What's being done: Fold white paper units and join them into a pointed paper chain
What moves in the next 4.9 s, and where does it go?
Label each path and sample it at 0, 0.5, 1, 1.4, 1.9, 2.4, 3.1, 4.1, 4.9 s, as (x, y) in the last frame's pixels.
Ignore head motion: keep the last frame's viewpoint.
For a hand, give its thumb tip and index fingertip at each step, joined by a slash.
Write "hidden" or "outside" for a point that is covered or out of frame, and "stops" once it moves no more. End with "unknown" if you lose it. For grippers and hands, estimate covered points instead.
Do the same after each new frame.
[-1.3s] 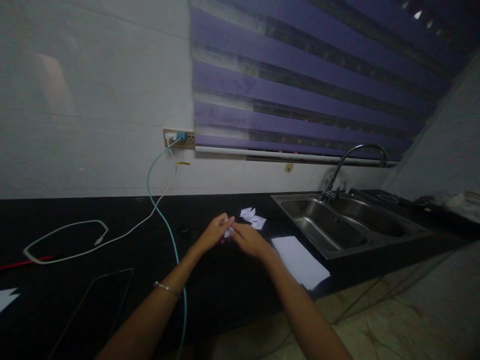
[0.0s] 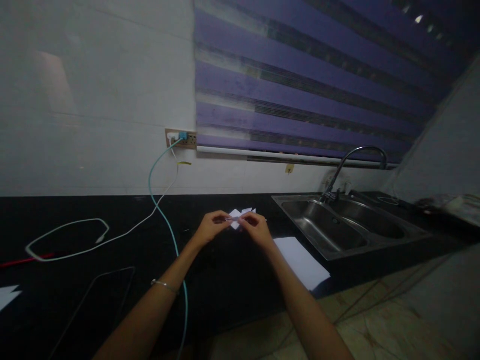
right hand: (240, 220)/(240, 221) (242, 221)/(241, 225) (241, 219)/(239, 221) (236, 229)/(236, 221) (241, 220)/(241, 219) (241, 220)/(241, 217) (239, 220)/(240, 223) (237, 225)/(241, 216) (239, 219)/(240, 224)

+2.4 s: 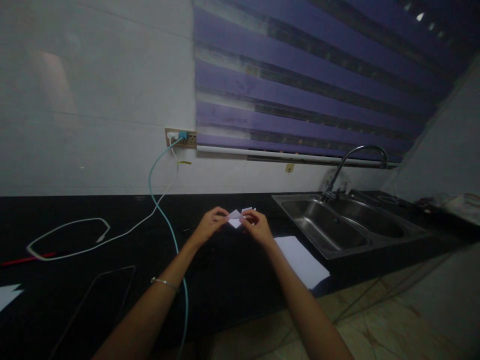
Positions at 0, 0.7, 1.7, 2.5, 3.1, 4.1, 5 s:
left hand: (229, 219)/(229, 216) (235, 218)/(234, 219) (235, 219)/(234, 222) (239, 226)/(239, 224) (236, 221)/(237, 228) (232, 214)/(233, 215) (231, 214)/(230, 219)

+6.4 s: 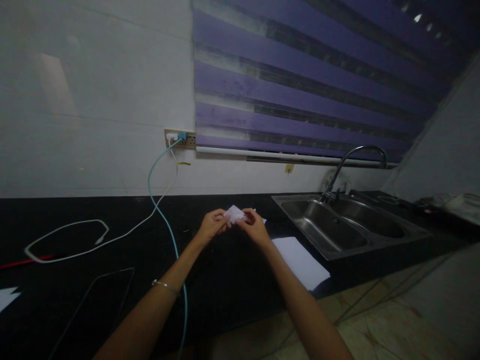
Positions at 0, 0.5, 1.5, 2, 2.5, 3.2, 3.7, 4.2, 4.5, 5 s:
left hand: (230, 215)/(230, 219) (235, 221)/(234, 221) (230, 215)/(230, 212) (229, 215)/(228, 217) (231, 217)/(230, 222) (231, 218)/(228, 214) (230, 216)/(227, 215) (236, 220)/(233, 217) (234, 220)/(235, 231) (230, 214)/(228, 232)
right hand: (237, 221)/(240, 213) (240, 218)/(237, 221) (242, 216)/(239, 213) (240, 218)/(238, 218) (240, 221)/(242, 222) (240, 220)/(244, 216) (238, 222)/(241, 217) (236, 224)/(236, 233) stops

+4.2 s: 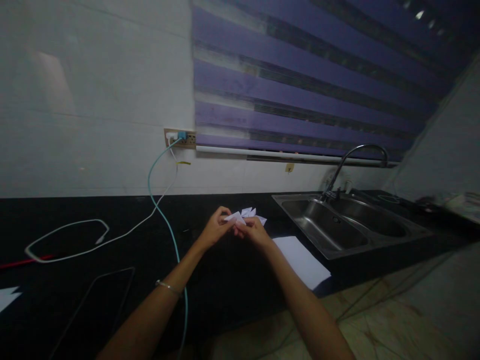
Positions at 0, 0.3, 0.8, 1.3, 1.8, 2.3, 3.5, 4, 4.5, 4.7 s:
left hand: (236, 219)/(233, 217) (235, 219)/(235, 230) (230, 213)/(228, 231) (234, 217)/(234, 220) (239, 225)/(240, 224) (239, 227)/(239, 216) (236, 227)/(238, 223) (230, 223)/(233, 219) (234, 224)/(235, 218) (236, 224)/(237, 218)
right hand: (237, 223)/(236, 233) (237, 221)/(235, 232) (240, 218)/(237, 231) (241, 218)/(241, 213) (241, 218)/(238, 215) (239, 220)/(236, 220) stops

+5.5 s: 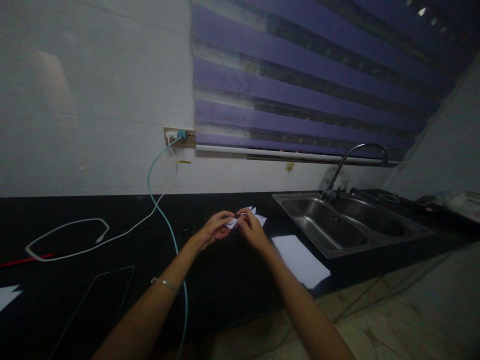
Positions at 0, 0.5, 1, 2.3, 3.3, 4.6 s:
left hand: (234, 219)/(234, 217) (235, 223)/(236, 219) (237, 224)/(236, 234) (241, 228)/(231, 243) (235, 219)/(235, 222) (231, 215)/(231, 220)
right hand: (240, 219)/(237, 215) (237, 221)/(237, 228) (237, 223)/(238, 229) (239, 219)/(244, 230) (238, 220)/(237, 224) (243, 215)/(242, 219)

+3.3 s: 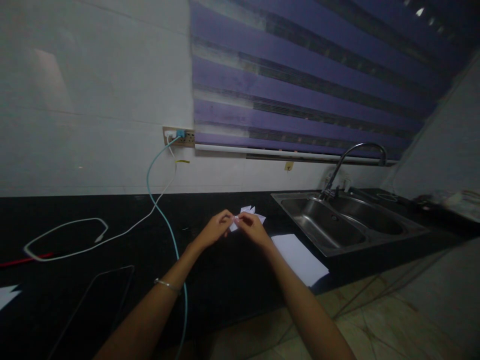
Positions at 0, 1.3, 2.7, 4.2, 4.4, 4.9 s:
left hand: (235, 219)/(234, 221) (230, 214)/(230, 219) (231, 217)/(227, 222) (233, 223)/(230, 228) stops

